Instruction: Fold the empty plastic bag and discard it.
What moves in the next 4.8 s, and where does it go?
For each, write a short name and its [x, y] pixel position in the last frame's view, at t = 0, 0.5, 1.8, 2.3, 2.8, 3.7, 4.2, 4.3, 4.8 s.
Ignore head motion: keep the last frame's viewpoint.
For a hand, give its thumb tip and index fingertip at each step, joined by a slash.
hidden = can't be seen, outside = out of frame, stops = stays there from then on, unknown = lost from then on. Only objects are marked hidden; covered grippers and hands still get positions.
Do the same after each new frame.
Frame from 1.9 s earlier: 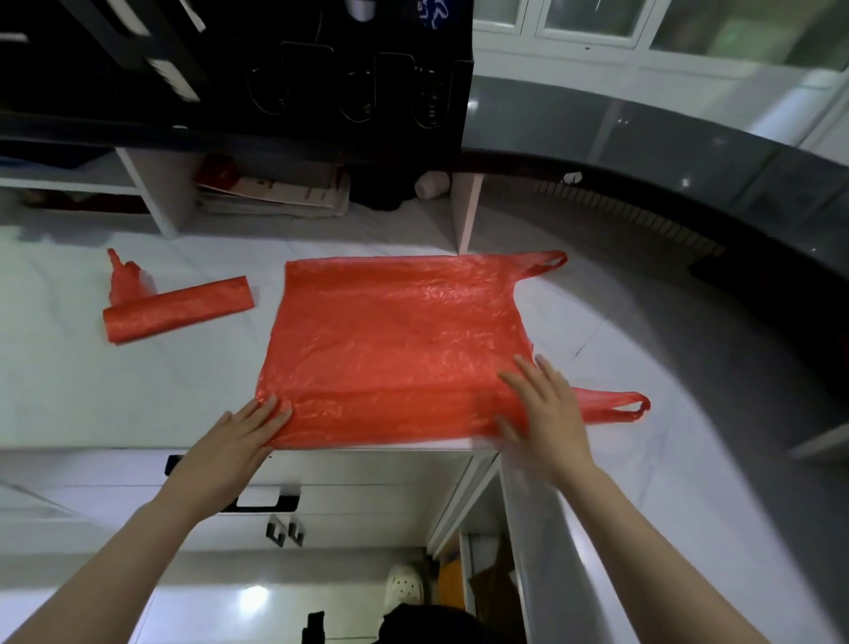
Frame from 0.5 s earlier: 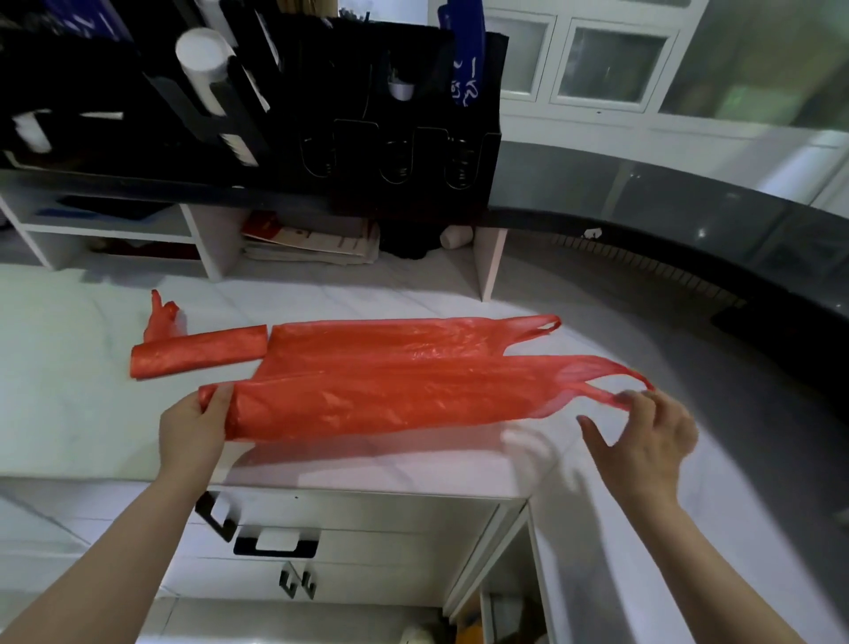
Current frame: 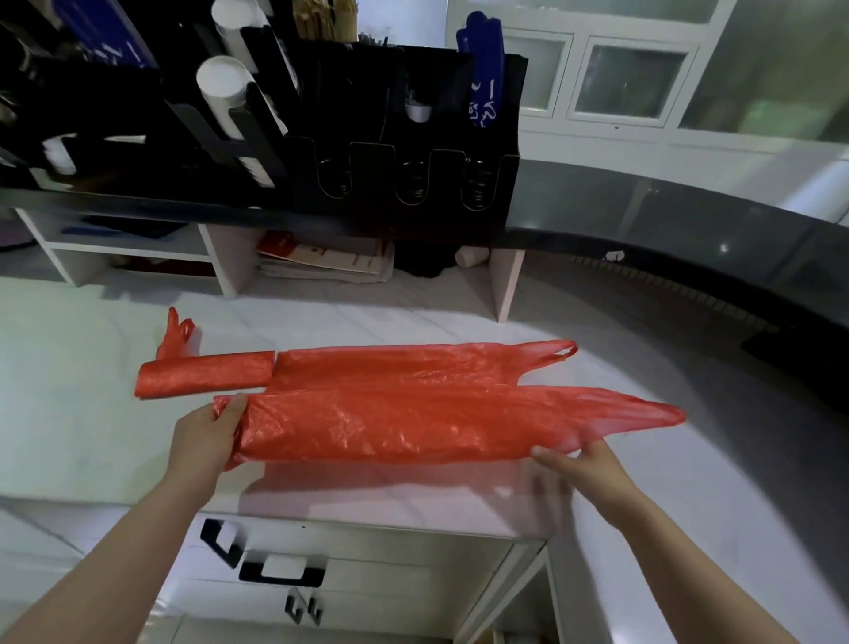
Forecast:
red plastic bag: [405, 409] [431, 392] [462, 424] [465, 423] [475, 424] [473, 424] [474, 426] [469, 427] [463, 434]
left hand: [239, 390]/[249, 412] [271, 403]/[285, 405] [325, 411]/[326, 419] [324, 425]/[311, 443] [319, 446]/[321, 444] [328, 436]/[323, 435] [347, 431]/[329, 392] [373, 418]/[355, 375] [394, 420]/[375, 385]
right hand: [531, 452]/[541, 420] [550, 402]/[551, 407] [572, 419]/[582, 440] [576, 425]/[578, 441] [580, 442]/[583, 449] [592, 432]/[590, 442] [597, 439]/[590, 446] [593, 440]/[587, 448] [597, 444]/[605, 449]

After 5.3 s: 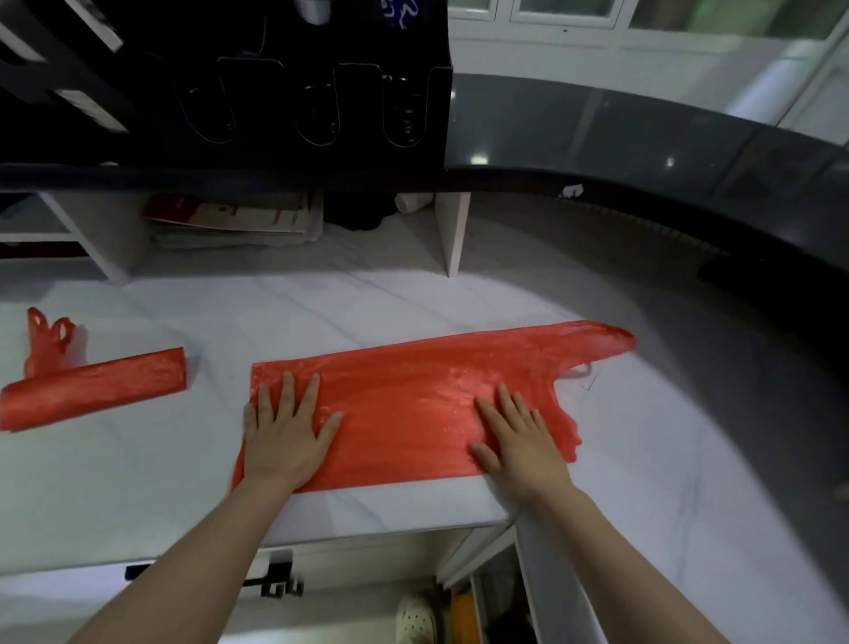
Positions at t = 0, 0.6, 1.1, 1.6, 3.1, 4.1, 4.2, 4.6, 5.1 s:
red plastic bag: [414, 409] [414, 409] [414, 409] [414, 409] [249, 432] [335, 389] [335, 388] [324, 398] [321, 385]
left hand: [337, 409]/[310, 372] [339, 415]/[307, 362] [334, 393]/[313, 353] [334, 387]/[314, 348] [138, 454]/[114, 462] [272, 484]/[282, 429] [271, 485]/[281, 430] [261, 558]/[273, 462] [237, 517]/[264, 494]
right hand: [469, 437]/[478, 388] [467, 375]/[484, 343] [421, 380]/[425, 341] [516, 341]/[531, 322] [314, 437]/[348, 402] [364, 480]/[366, 437] [366, 476]/[370, 433] [371, 546]/[360, 477] [381, 491]/[375, 461]

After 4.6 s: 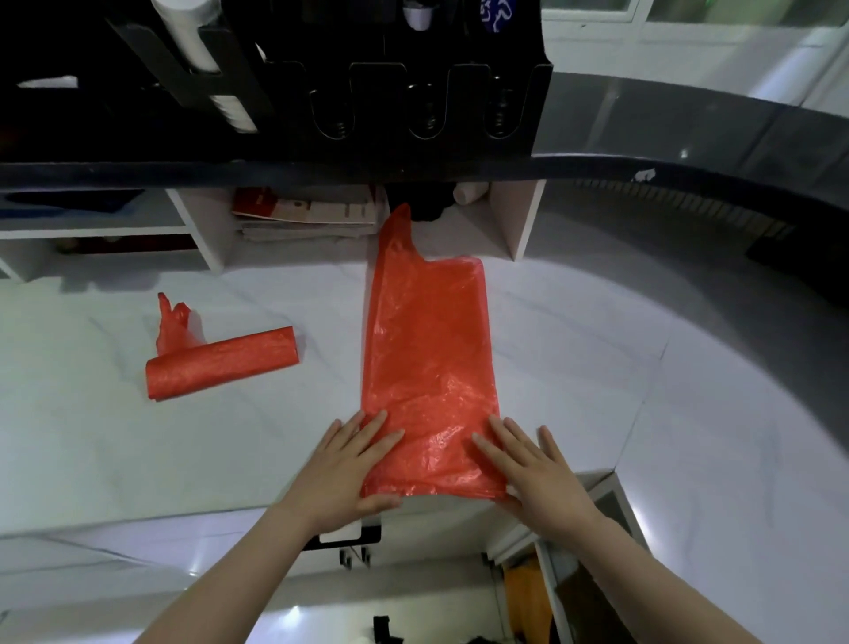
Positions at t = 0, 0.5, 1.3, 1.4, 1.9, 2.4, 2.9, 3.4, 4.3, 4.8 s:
red plastic bag: [428, 368] [425, 356] [418, 362] [418, 362] [420, 363] [424, 364] [421, 363] [409, 375] stops
left hand: [401, 500]/[397, 421] [366, 471]/[394, 447] [367, 465]/[363, 472] [367, 458]/[360, 472] [381, 461]/[383, 423] [424, 479]/[422, 423] [420, 493]/[409, 423] [368, 487]/[385, 457] [366, 457]/[341, 418] [417, 459]/[408, 412]
right hand: [486, 494]/[476, 432] [497, 443]/[482, 421] [494, 435]/[499, 449] [494, 435]/[499, 450] [494, 440]/[502, 447] [482, 446]/[491, 401] [469, 487]/[465, 422] [489, 476]/[486, 454] [479, 422]/[483, 427] [472, 417]/[484, 424]

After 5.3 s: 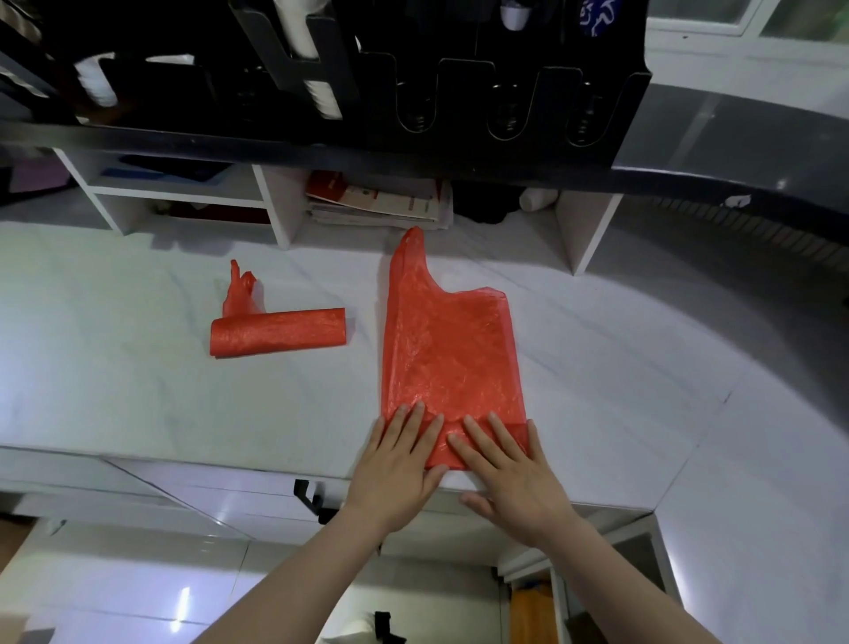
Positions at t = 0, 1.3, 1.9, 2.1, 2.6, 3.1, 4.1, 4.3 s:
red plastic bag: [451, 369] [462, 381] [460, 371] [452, 370] [452, 371] [456, 406] [453, 391] [454, 390]
left hand: [444, 461]/[437, 410] [394, 441]/[392, 419] [458, 473]/[462, 417] [462, 483]/[457, 423] [461, 488]/[457, 424] [397, 500]/[409, 466] [421, 461]/[415, 408] [427, 467]/[414, 409]
right hand: [460, 492]/[459, 441] [529, 442]/[529, 447] [520, 428]/[543, 405] [475, 457]/[490, 400] [471, 474]/[473, 417] [516, 497]/[511, 481] [465, 489]/[469, 425] [469, 496]/[468, 429]

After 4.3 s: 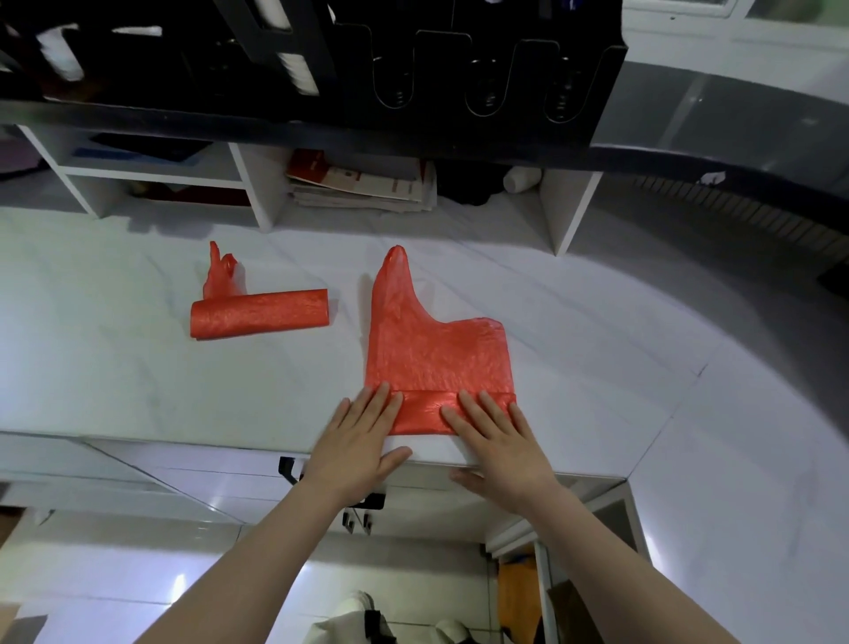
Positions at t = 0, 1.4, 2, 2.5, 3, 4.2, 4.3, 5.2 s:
red plastic bag: [435, 368] [440, 377] [441, 406] [443, 400] [444, 400] [444, 420] [445, 425] [452, 409]
left hand: [408, 442]/[396, 386] [421, 437]/[429, 387] [404, 493]/[426, 435] [401, 402]/[394, 380] [434, 432]/[430, 380] [389, 425]/[414, 398] [398, 430]/[410, 406] [440, 431]/[433, 375]
right hand: [451, 470]/[449, 404] [455, 445]/[461, 393] [490, 490]/[477, 440] [501, 413]/[518, 399] [480, 434]/[488, 385] [492, 440]/[487, 404] [487, 468]/[490, 424] [476, 431]/[474, 384]

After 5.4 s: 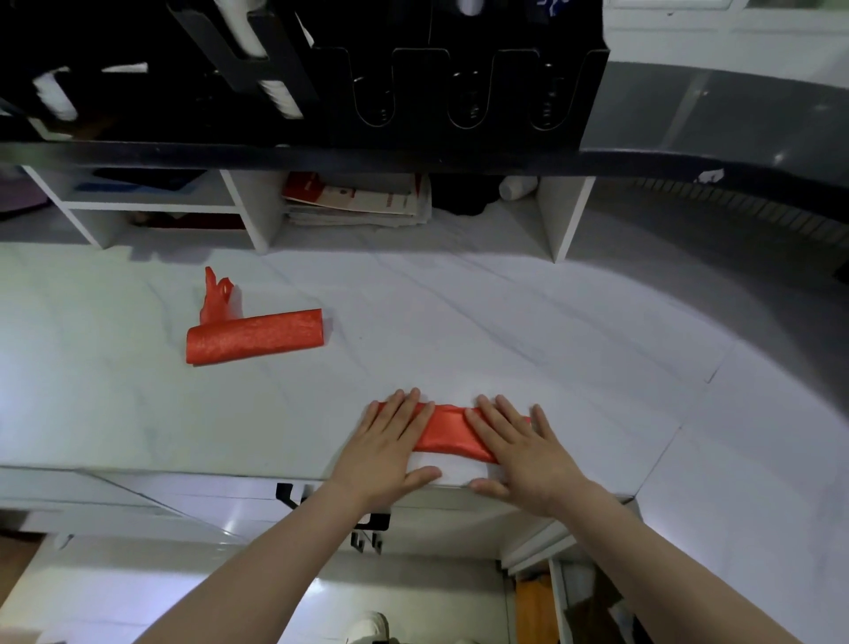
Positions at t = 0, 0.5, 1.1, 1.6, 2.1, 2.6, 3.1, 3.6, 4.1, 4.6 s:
red plastic bag: [448, 430] [440, 468] [281, 380] [246, 322] [271, 326] [288, 345] [297, 484] outside hidden hidden
folded red plastic bag with protruding handles: [249, 335] [249, 335] [249, 335] [249, 335] [259, 343] [270, 357] [268, 497] outside hidden hidden
left hand: [439, 466]/[429, 397] [386, 510]/[412, 464] [220, 427]/[244, 375] [190, 337]/[214, 318] [230, 346]/[241, 315] [245, 342]/[254, 331] [241, 469]/[258, 443] outside unknown
right hand: [468, 484]/[474, 403] [481, 469]/[452, 443] [330, 381]/[305, 355] [294, 326]/[275, 302] [289, 343]/[295, 305] [320, 367]/[316, 359] [335, 555]/[346, 546] unknown

